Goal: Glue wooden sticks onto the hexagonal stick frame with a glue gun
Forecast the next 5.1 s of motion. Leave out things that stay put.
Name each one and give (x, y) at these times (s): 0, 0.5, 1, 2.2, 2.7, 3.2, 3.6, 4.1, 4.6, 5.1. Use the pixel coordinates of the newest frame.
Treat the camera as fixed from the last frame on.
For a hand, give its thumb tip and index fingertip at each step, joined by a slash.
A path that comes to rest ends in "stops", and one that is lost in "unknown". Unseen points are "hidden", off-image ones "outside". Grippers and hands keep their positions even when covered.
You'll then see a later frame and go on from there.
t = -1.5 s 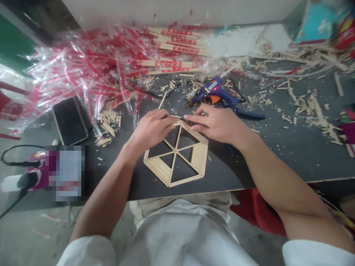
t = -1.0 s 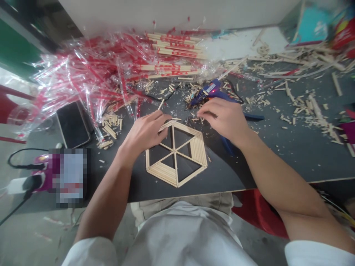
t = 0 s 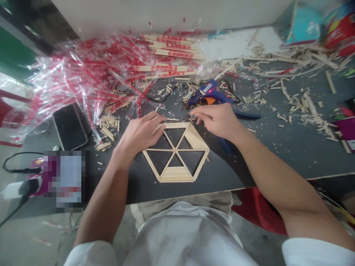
blue hot glue gun: (209, 91) (209, 91) (209, 91) (208, 97) (208, 97) (206, 99) (209, 97) (208, 97) (211, 92) (224, 84)
left hand: (163, 126)/(165, 121) (162, 123)/(164, 123) (163, 123)/(165, 122) (165, 134)/(160, 118) (165, 134)/(160, 118) (165, 134)/(160, 119) (165, 134)/(160, 118) (165, 134)/(161, 119) (165, 134)/(163, 119) (166, 137)/(157, 129)
right hand: (197, 114)/(188, 118) (184, 126)/(186, 126) (191, 116)/(188, 122) (211, 103)/(211, 97) (211, 104)/(212, 100) (209, 106)/(210, 102) (212, 103)/(213, 99) (211, 102)/(212, 100) (214, 98)/(213, 95) (234, 81)/(225, 85)

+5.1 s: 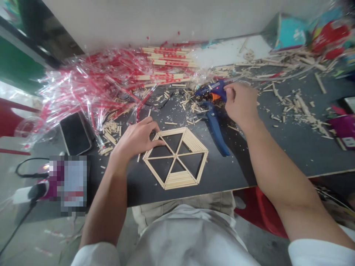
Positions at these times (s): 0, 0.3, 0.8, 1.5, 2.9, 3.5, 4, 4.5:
left hand: (165, 141)/(157, 133) (165, 141)/(157, 132) (164, 141)/(158, 131) (159, 131)/(154, 123) (165, 134)/(163, 131) (161, 136)/(152, 136) (169, 132)/(173, 127) (170, 135)/(172, 133)
right hand: (226, 86)/(220, 90) (193, 114)/(192, 118) (176, 131)/(184, 129) (195, 110)/(202, 122) (193, 112)/(188, 115) (192, 113)/(190, 116) (190, 120)/(193, 123) (195, 114)/(189, 118)

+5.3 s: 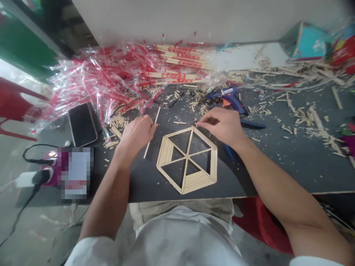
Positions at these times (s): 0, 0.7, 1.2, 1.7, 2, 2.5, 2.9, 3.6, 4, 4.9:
long wooden stick: (152, 133) (159, 114) (177, 112) (181, 115) (190, 118) (190, 112) (191, 111) (197, 109) (244, 129) (198, 104)
left hand: (154, 125)/(150, 128) (156, 119)/(154, 117) (165, 122)/(166, 120) (167, 123)/(165, 125) (174, 124)/(170, 127) (164, 119)/(163, 121) (164, 118)/(168, 118) (169, 119)/(171, 120) (198, 142)/(200, 146) (173, 118)/(174, 124)
right hand: (197, 122)/(202, 125) (194, 126)/(204, 133) (201, 166)/(178, 162) (195, 141)/(184, 144) (191, 120)/(185, 115) (207, 107)/(205, 106) (216, 101)/(216, 105) (214, 104)/(213, 102) (234, 100)/(195, 105) (196, 121)/(196, 123)

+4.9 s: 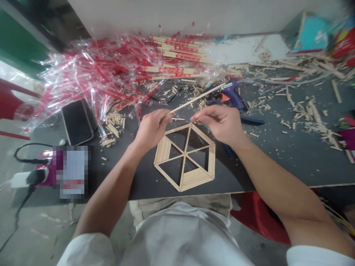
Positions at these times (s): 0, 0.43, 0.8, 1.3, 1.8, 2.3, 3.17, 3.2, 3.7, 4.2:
long wooden stick: (197, 98) (188, 120) (192, 117) (186, 126) stops
left hand: (171, 114)/(172, 120) (176, 123)/(180, 121) (160, 114)/(163, 113) (158, 115)/(161, 115) (155, 118)/(163, 115) (160, 118)/(166, 116) (162, 118)/(168, 120) (161, 118)/(168, 119) (180, 132)/(179, 131) (181, 131)/(177, 134)
right hand: (195, 117)/(195, 119) (192, 122)/(187, 120) (198, 115)/(191, 118) (191, 125)/(188, 128) (191, 127)/(188, 129) (190, 128)/(188, 131) (190, 128)/(188, 131) (190, 128)/(188, 131) (190, 127)/(188, 130) (195, 123)/(191, 126)

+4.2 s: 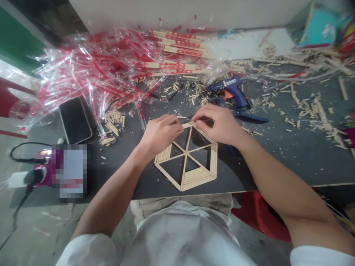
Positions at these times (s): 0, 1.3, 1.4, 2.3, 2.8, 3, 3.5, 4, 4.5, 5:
hexagonal wooden stick frame: (186, 153) (179, 151) (179, 151) (179, 151) (181, 150) (181, 149) (181, 142) stops
long wooden stick: (189, 124) (185, 124) (185, 124) (191, 122) (198, 127) (199, 127) (199, 120) (186, 113) (187, 116) (187, 116)
blue-handled cutting pliers: (235, 114) (235, 114) (235, 114) (235, 114) (232, 119) (239, 124) (247, 113) stops
left hand: (182, 129)/(178, 133) (170, 119)/(169, 120) (170, 118)/(169, 120) (177, 126)/(177, 127) (180, 124)/(179, 126) (182, 124)/(181, 125) (183, 116)/(182, 117) (181, 112)/(183, 113) (159, 109)/(159, 111) (167, 113)/(168, 117)
right hand: (197, 121)/(193, 124) (189, 124)/(190, 127) (190, 124)/(190, 127) (199, 120)/(201, 114) (230, 129)/(233, 130) (239, 132)/(246, 138) (209, 106)/(214, 109) (196, 113)/(192, 114) (194, 119)/(191, 121) (195, 118)/(194, 121)

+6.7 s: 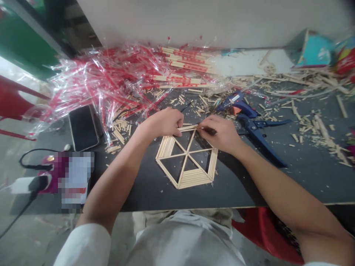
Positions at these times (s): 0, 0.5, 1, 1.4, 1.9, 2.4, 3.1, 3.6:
left hand: (178, 136)/(177, 130) (177, 128)/(177, 132) (181, 133)/(178, 132) (179, 131)/(177, 131) stops

